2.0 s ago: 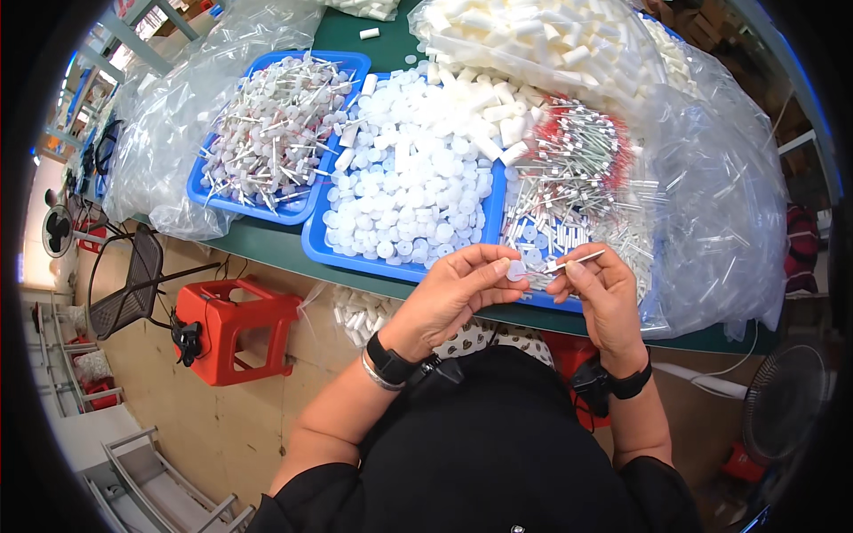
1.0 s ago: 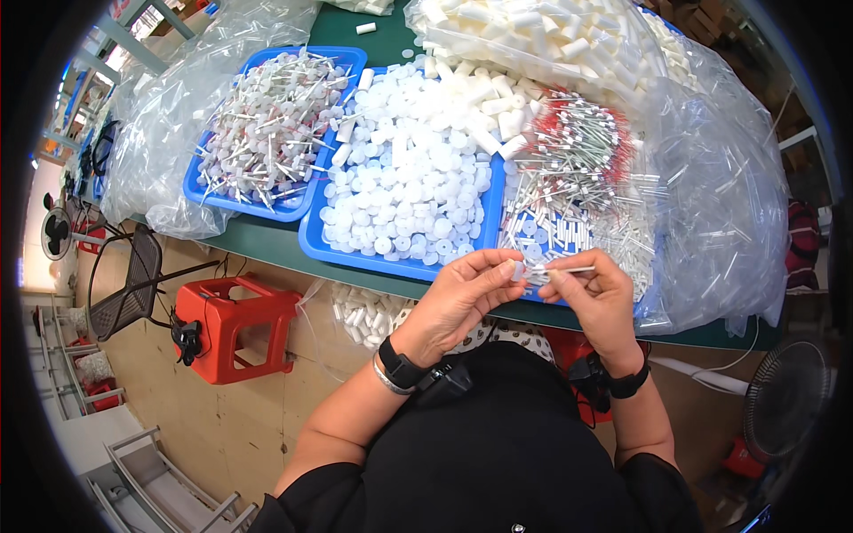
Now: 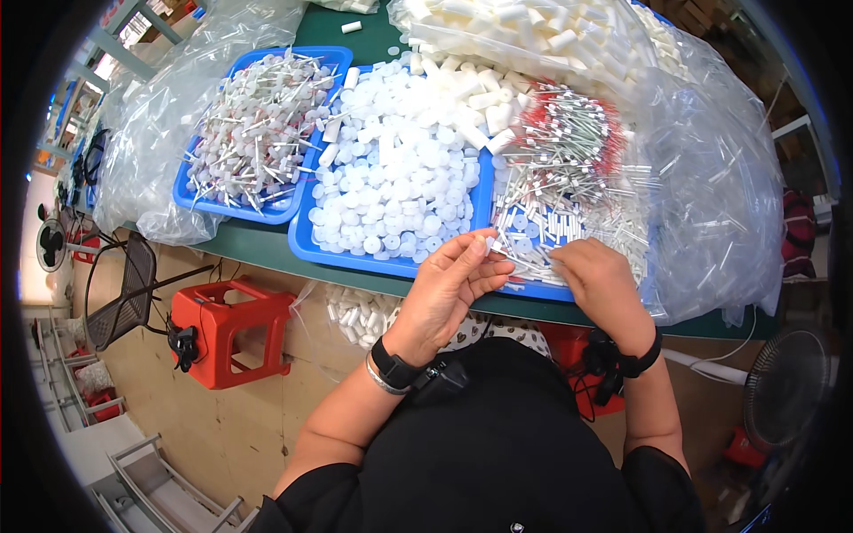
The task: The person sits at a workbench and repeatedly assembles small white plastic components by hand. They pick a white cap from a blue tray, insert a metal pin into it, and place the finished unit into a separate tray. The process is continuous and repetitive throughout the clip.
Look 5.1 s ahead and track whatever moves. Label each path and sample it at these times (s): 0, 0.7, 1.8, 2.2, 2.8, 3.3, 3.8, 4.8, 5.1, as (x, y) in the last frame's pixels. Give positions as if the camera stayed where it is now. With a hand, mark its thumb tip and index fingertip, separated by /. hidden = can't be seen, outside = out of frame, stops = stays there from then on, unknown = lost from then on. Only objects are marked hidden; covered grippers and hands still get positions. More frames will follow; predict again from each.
white round plastic cap: (489, 243) (491, 246) (516, 258) (461, 216) hidden hidden hidden hidden hidden
metal pin with white end: (514, 260) (515, 261) (532, 267) (483, 226) hidden hidden hidden hidden hidden
left hand: (477, 240)/(493, 232) (483, 243)/(494, 234) (506, 260)/(514, 243) (457, 224)/(465, 207) (440, 221)/(449, 194) (449, 218)/(453, 202) (470, 232)/(475, 221) (474, 255)/(488, 247) (476, 251)/(493, 243)
right hand: (563, 266)/(560, 257) (566, 272)/(571, 267) (544, 270)/(545, 267) (536, 255)/(523, 251) (531, 230)/(525, 225) (565, 239)/(561, 228) (575, 222)/(576, 199) (578, 257)/(575, 253) (552, 242)/(548, 236)

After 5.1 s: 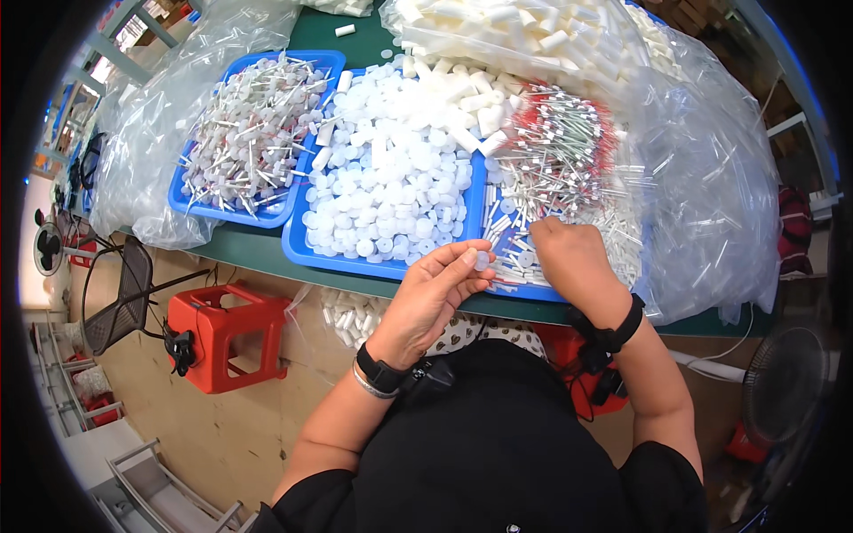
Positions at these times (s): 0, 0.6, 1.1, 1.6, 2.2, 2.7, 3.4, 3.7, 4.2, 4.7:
white round plastic cap: (481, 260) (480, 254) (491, 249) (489, 250) (499, 248) (501, 253) (508, 255) (461, 231) (468, 237) (485, 243)
metal pin with white end: hidden hidden (531, 247) (525, 251) (526, 258) (525, 261) (522, 260) (483, 247) (493, 249) (515, 256)
left hand: (468, 252)/(485, 245) (467, 245)/(484, 239) (478, 241)/(497, 234) (481, 250)/(498, 241) (482, 246)/(497, 234) (493, 253)/(503, 241) (499, 257)/(510, 246) (448, 225)/(466, 221) (459, 233)/(472, 228) (476, 242)/(488, 233)
right hand: (546, 243)/(541, 237) (536, 249)/(536, 244) (549, 256)/(555, 249) (552, 263)/(559, 262) (549, 268)/(553, 265) (548, 272)/(552, 267) (539, 263)/(536, 257) (556, 280)/(557, 276) (557, 271)/(558, 263) (547, 272)/(546, 263)

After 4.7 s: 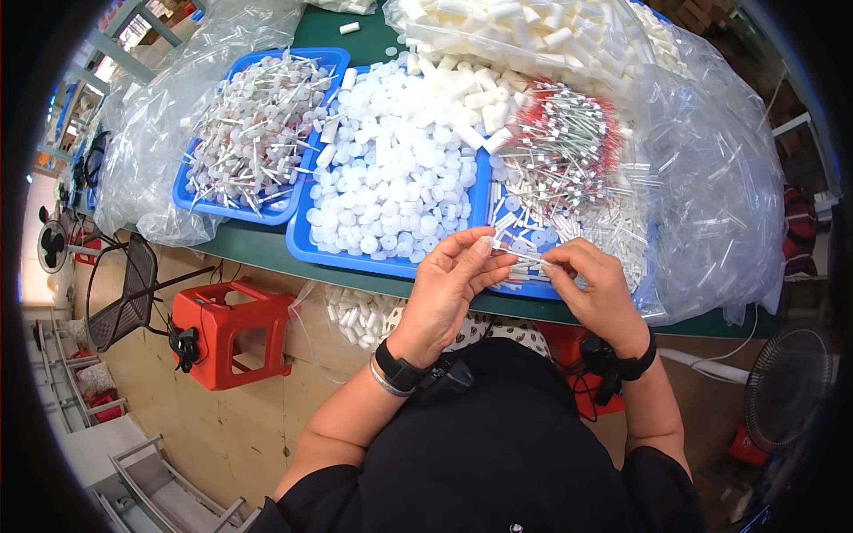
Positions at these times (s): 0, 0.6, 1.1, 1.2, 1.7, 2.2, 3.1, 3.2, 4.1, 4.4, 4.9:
white round plastic cap: (489, 241) (456, 215) hidden hidden hidden hidden hidden hidden hidden hidden hidden
metal pin with white end: (520, 255) (477, 224) hidden hidden hidden hidden hidden hidden hidden hidden hidden
white round plastic cap: hidden hidden hidden hidden hidden (498, 251) (505, 255) (511, 259) (456, 226) (452, 225) (462, 227)
metal pin with white end: hidden hidden hidden hidden (549, 225) (524, 259) (524, 263) (522, 266) (484, 237) (479, 235) (496, 240)
left hand: (481, 240)/(493, 231) (448, 220)/(458, 205) (363, 166)/(349, 136) (436, 221)/(439, 195) (444, 216)/(450, 200) (480, 242)/(504, 240) (496, 254)/(509, 244) (504, 259)/(518, 252) (441, 225)/(458, 219) (440, 225)/(457, 218) (453, 227)/(465, 220)
right hand: (552, 271)/(551, 261) (536, 246)/(527, 239) (534, 240)/(531, 236) (540, 238)/(535, 230) (565, 237)/(565, 224) (545, 269)/(547, 265) (544, 274)/(547, 270) (537, 274)/(539, 269) (518, 243)/(516, 240) (522, 244)/(523, 240) (533, 258)/(533, 248)

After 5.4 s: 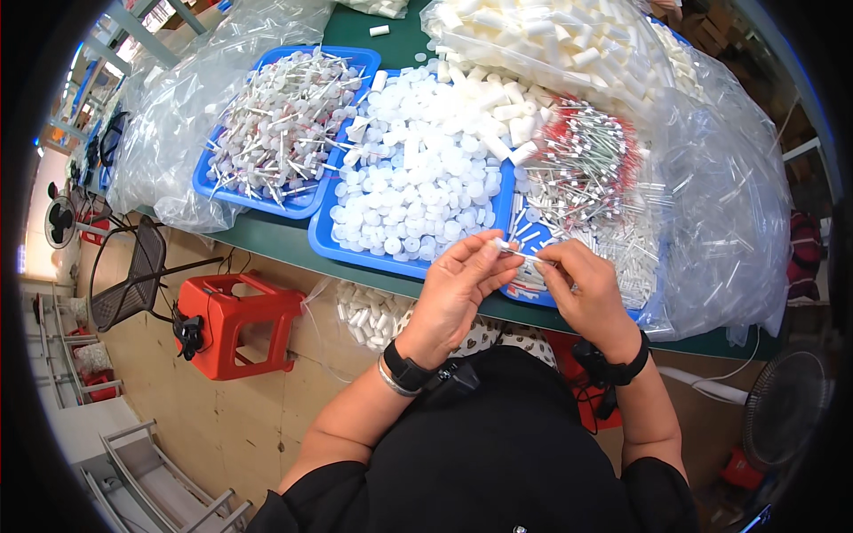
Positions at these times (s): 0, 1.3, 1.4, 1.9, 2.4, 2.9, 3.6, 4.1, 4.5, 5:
white round plastic cap: hidden hidden hidden hidden (514, 249) (516, 251) (531, 270) (508, 250) (512, 252) (510, 245)
metal pin with white end: hidden hidden hidden hidden (556, 254) (543, 256) (540, 275) (524, 268) (529, 271) (538, 262)
left hand: (489, 243)/(500, 234) (458, 243)/(471, 223) (459, 236)/(470, 220) (467, 228)/(471, 215) (500, 239)/(516, 238) (499, 242)/(523, 248) (525, 267)/(540, 263) (498, 244)/(514, 250) (499, 244)/(514, 247) (498, 241)/(511, 241)
right hand: (543, 265)/(544, 259) (580, 251)/(582, 251) (582, 256)/(582, 254) (574, 261)/(578, 260) (571, 266)/(577, 260) (560, 272)/(568, 270) (548, 282)/(553, 284) (587, 253)/(587, 249) (586, 268)/(583, 266) (570, 284)/(573, 276)

